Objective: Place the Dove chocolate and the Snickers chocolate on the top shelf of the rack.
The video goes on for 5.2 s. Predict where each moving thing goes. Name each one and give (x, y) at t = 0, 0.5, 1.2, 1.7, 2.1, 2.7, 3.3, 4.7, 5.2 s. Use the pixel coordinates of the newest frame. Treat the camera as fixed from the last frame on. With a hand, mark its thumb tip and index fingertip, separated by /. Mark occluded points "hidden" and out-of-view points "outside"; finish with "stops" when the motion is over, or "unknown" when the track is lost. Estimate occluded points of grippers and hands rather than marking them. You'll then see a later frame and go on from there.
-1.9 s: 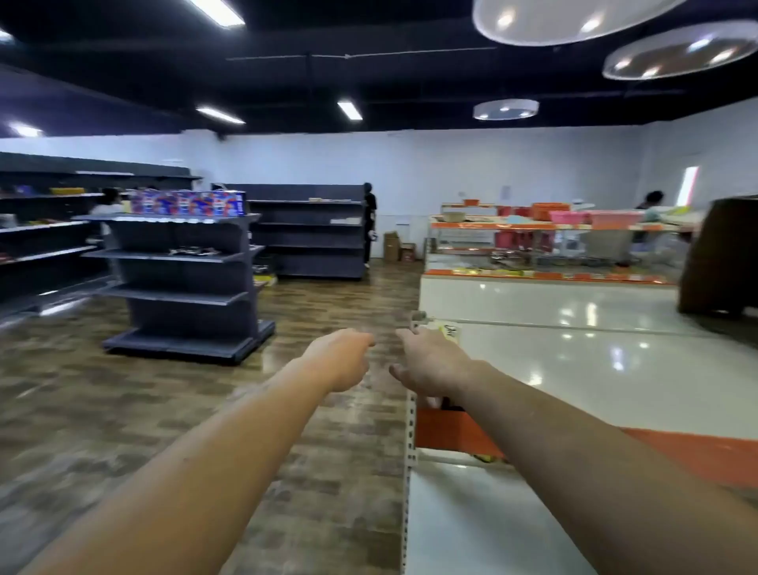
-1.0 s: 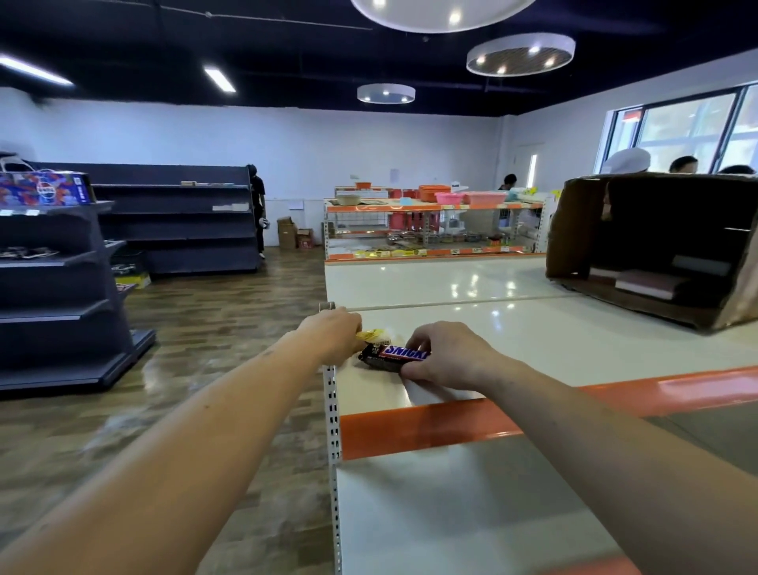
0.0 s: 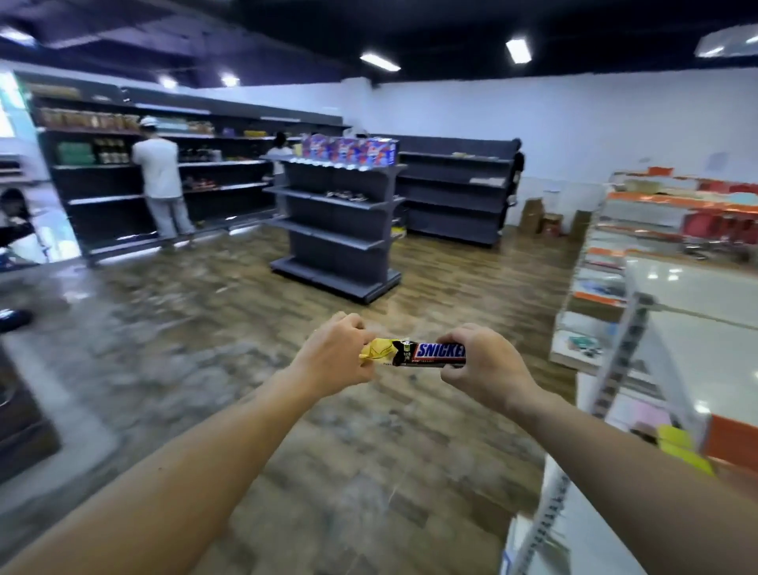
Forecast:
yellow Dove chocolate bar: (377, 351) (221, 404) (243, 306) (247, 268) (257, 238) (285, 212) (296, 193) (322, 156) (331, 151)
large Snickers bar: (435, 353) (297, 381) (286, 304) (282, 265) (284, 237) (308, 214) (315, 197) (339, 159) (347, 154)
left hand: (372, 362)/(371, 351) (222, 420)/(227, 398) (240, 324)/(240, 312) (245, 281)/(246, 273) (257, 248)/(257, 242) (281, 222)/(281, 218) (295, 200)/(294, 197) (323, 160)/(324, 157) (333, 155)/(333, 152)
right hand: (445, 368)/(435, 345) (302, 392)/(297, 376) (291, 309)/(290, 301) (286, 269)/(285, 264) (287, 239)/(287, 236) (311, 216)/(311, 214) (317, 199)/(318, 197) (339, 160)/(341, 158) (347, 155)/(349, 153)

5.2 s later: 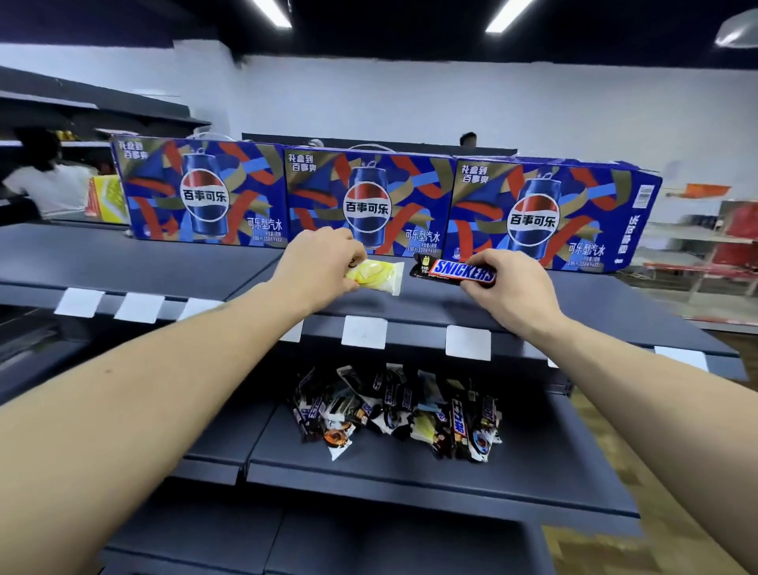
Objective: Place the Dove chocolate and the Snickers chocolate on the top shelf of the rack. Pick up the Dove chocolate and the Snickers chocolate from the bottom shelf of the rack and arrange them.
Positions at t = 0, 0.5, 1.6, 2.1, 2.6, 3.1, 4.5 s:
yellow Dove chocolate bar: (372, 275) (389, 262) (455, 258) (458, 258) (459, 254) (460, 256) (446, 255)
large Snickers bar: (457, 272) (461, 266) (527, 271) (520, 264) stops
left hand: (359, 282)/(356, 263) (378, 267)/(376, 251) (450, 263)/(450, 245) (455, 262)/(456, 244) (453, 254)/(454, 240) (449, 252)/(453, 242) (356, 360)/(354, 359)
right hand: (466, 281)/(469, 266) (467, 273)/(469, 259) (533, 277)/(531, 266) (529, 266)/(525, 256) (527, 263)/(526, 254) (528, 261)/(522, 249) (417, 374)/(425, 377)

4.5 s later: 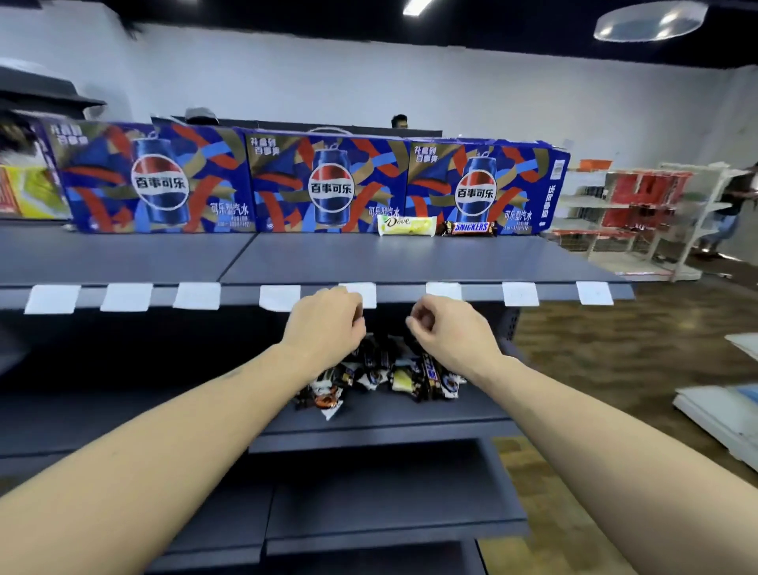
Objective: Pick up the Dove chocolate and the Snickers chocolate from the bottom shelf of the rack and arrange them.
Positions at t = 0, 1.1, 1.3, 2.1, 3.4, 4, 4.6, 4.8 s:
white and orange Dove bar: (327, 400) (327, 400) (327, 395) (347, 409) (359, 421) (374, 423) (421, 400) (418, 363)
yellow Dove chocolate bar: (404, 379) (404, 379) (398, 376) (407, 400) (410, 400) (418, 391) (469, 364) (473, 328)
left hand: (361, 312)/(357, 312) (356, 421)/(346, 390) (358, 416)/(347, 391) (320, 422)/(344, 382) (347, 433)/(350, 403) (364, 425)/(372, 402) (413, 421)/(409, 383) (406, 382)/(404, 344)
right hand: (411, 317)/(416, 319) (396, 400)/(397, 371) (394, 399)/(395, 374) (396, 417)/(410, 382) (422, 413)/(418, 388) (438, 401)/(424, 373) (494, 384)/(480, 350) (501, 349)/(488, 315)

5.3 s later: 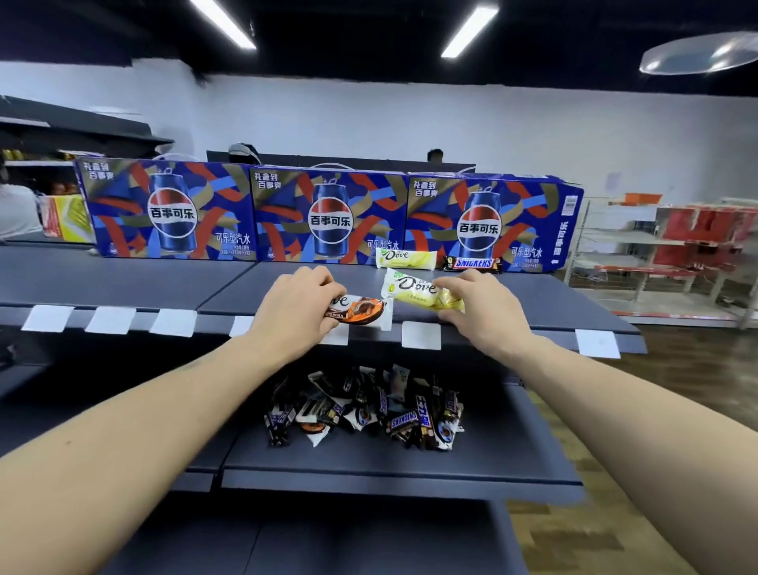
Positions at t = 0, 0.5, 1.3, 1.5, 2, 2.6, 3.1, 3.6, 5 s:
white and orange Dove bar: (353, 309) (346, 270) (357, 262) (358, 261) (357, 261) (347, 259) stops
yellow Dove chocolate bar: (423, 292) (409, 273) (408, 262) stops
white and blue Dove bar: (360, 415) (360, 415) (360, 415) (360, 415) (360, 415) (360, 415) (360, 415) (360, 415) (377, 457)
small Snickers bar: (403, 421) (403, 421) (403, 421) (403, 421) (403, 421) (403, 421) (403, 421) (403, 421) (409, 456)
left hand: (339, 317)/(342, 291) (330, 270)/(336, 255) (336, 254)/(345, 248) (338, 254)/(345, 249) (344, 258)/(344, 247) (357, 290)/(347, 282) (365, 416)/(352, 390) (362, 464)/(353, 440) (400, 490)/(375, 463)
right hand: (440, 310)/(435, 279) (423, 281)/(417, 258) (421, 266)/(412, 252) (421, 266)/(412, 251) (419, 268)/(418, 250) (397, 297)/(404, 282) (414, 419)/(413, 386) (411, 459)/(412, 436) (407, 463)/(412, 450)

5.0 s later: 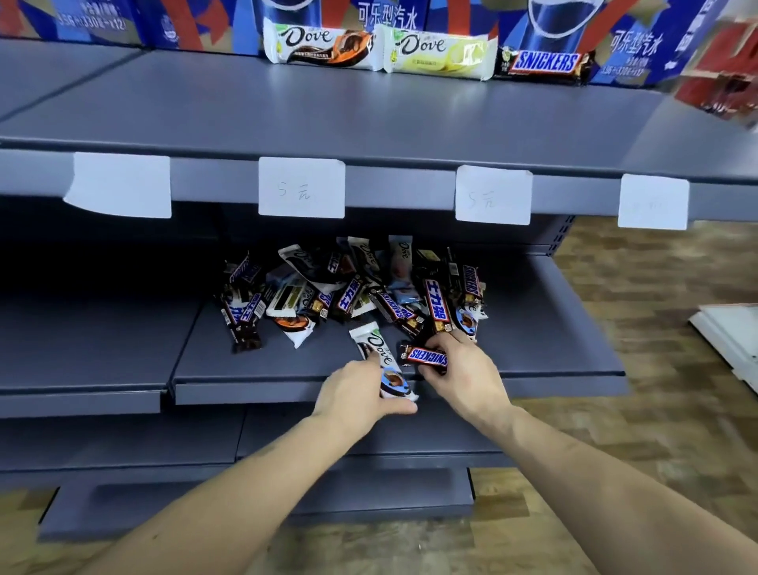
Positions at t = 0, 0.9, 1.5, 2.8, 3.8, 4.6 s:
white and blue Dove bar: (383, 360) (375, 378) (345, 408) outside (181, 28) (200, 18)
small Snickers bar: (424, 356) (441, 358) (428, 369) (206, 44) (273, 10) (283, 12)
left hand: (416, 400)/(379, 365) (365, 389)/(357, 354) (334, 418)/(327, 376) outside (163, 46)/(167, 18) (179, 37)/outside
right hand: (421, 364)/(427, 346) (441, 368)/(436, 347) (412, 405)/(416, 355) (192, 69)/(196, 0) (265, 16)/outside (271, 13)/outside

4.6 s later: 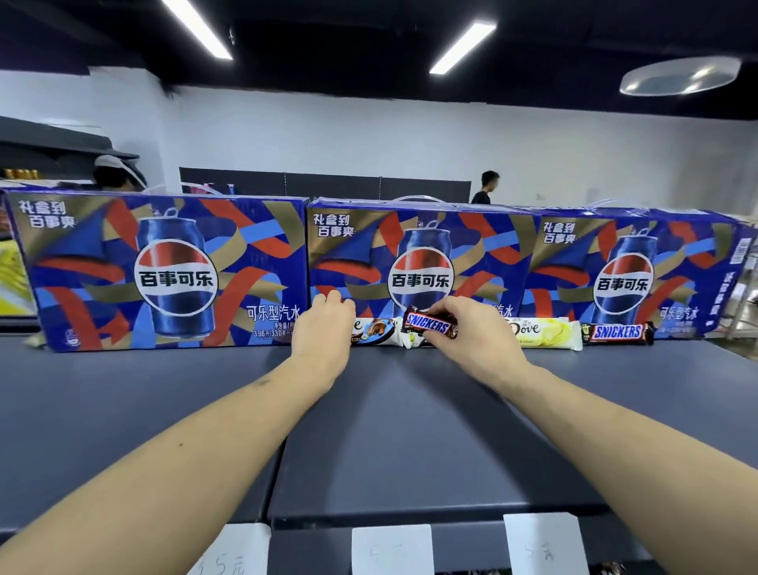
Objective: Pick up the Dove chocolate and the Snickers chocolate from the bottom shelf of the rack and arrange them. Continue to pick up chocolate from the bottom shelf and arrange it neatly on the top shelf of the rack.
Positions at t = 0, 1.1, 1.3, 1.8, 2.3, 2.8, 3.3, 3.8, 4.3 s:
small Snickers bar: (429, 324) (299, 342) (292, 341) stops
left hand: (340, 336)/(343, 309) (221, 348)/(222, 345) (211, 348)/(214, 348) (231, 356)/(232, 352) (287, 463)/(279, 438) outside outside outside outside
right hand: (427, 330)/(427, 315) (286, 350)/(288, 327) (282, 343)/(284, 330) (281, 352)/(290, 330) (325, 477)/(338, 415) outside outside outside outside

